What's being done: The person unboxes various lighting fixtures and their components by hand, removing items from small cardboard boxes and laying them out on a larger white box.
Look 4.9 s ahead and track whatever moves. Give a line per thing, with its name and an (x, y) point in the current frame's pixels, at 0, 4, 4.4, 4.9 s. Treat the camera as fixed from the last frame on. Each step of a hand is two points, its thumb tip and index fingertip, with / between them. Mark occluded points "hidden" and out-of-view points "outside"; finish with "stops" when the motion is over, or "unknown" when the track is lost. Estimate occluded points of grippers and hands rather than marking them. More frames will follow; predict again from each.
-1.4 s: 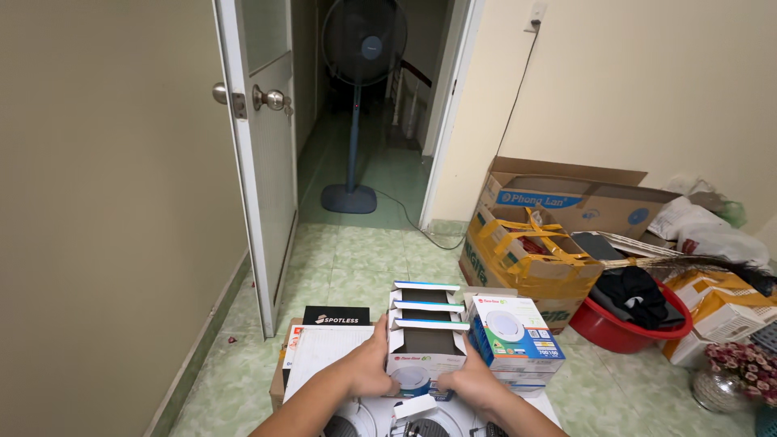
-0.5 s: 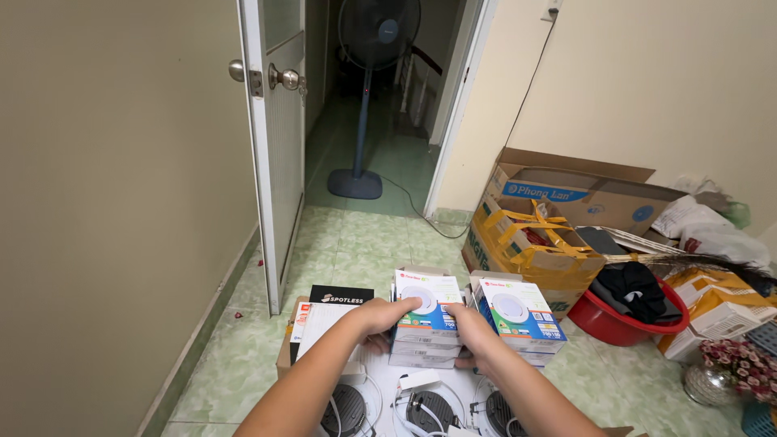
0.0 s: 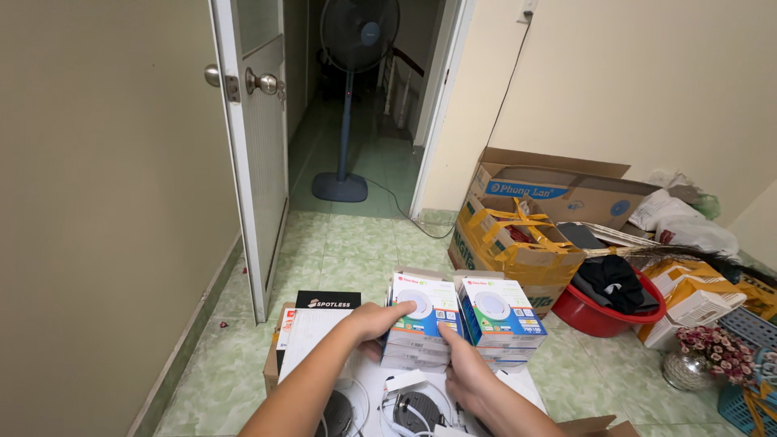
taller stack of white and blue downlight boxes: (421, 318) hidden (446, 323) (446, 323)
shorter stack of white and blue downlight boxes: hidden outside (374, 347) (373, 320)
left hand: (417, 305)/(396, 332) outside/(473, 410) (348, 363)/(330, 315) (351, 332)/(335, 300)
right hand: (438, 322)/(424, 327) outside/(510, 431) (377, 368)/(397, 331) (382, 338)/(396, 306)

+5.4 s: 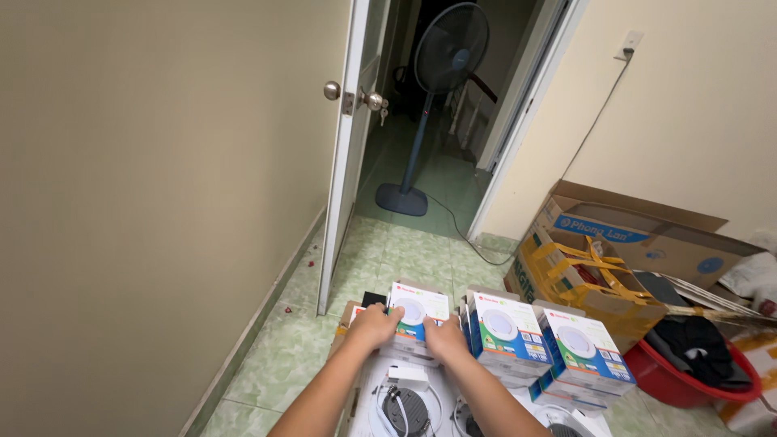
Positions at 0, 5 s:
left hand: (402, 308)/(383, 308) outside

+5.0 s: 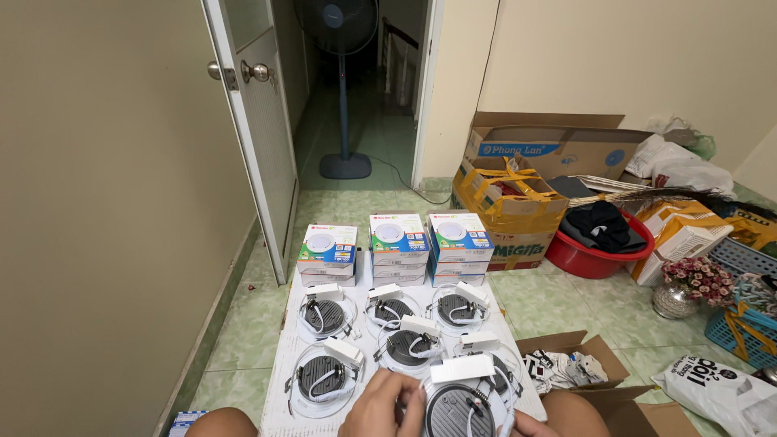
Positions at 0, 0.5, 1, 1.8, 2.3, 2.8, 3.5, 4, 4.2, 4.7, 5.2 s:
round white LED downlight with wired driver: (461, 410) (456, 397) (506, 294) (413, 248) (411, 248) (412, 250) (412, 256) (412, 254) (414, 254) (413, 254) (428, 251)
left hand: (419, 392)/(418, 398) (410, 352)/(422, 357) (410, 400)/(404, 398) (360, 343)/(366, 343) (379, 239)/(394, 244) (392, 261)/(388, 240) (380, 256)/(386, 238) (379, 257)/(390, 236) (381, 256)/(389, 235) (382, 255)/(390, 238) (406, 270)/(403, 235)

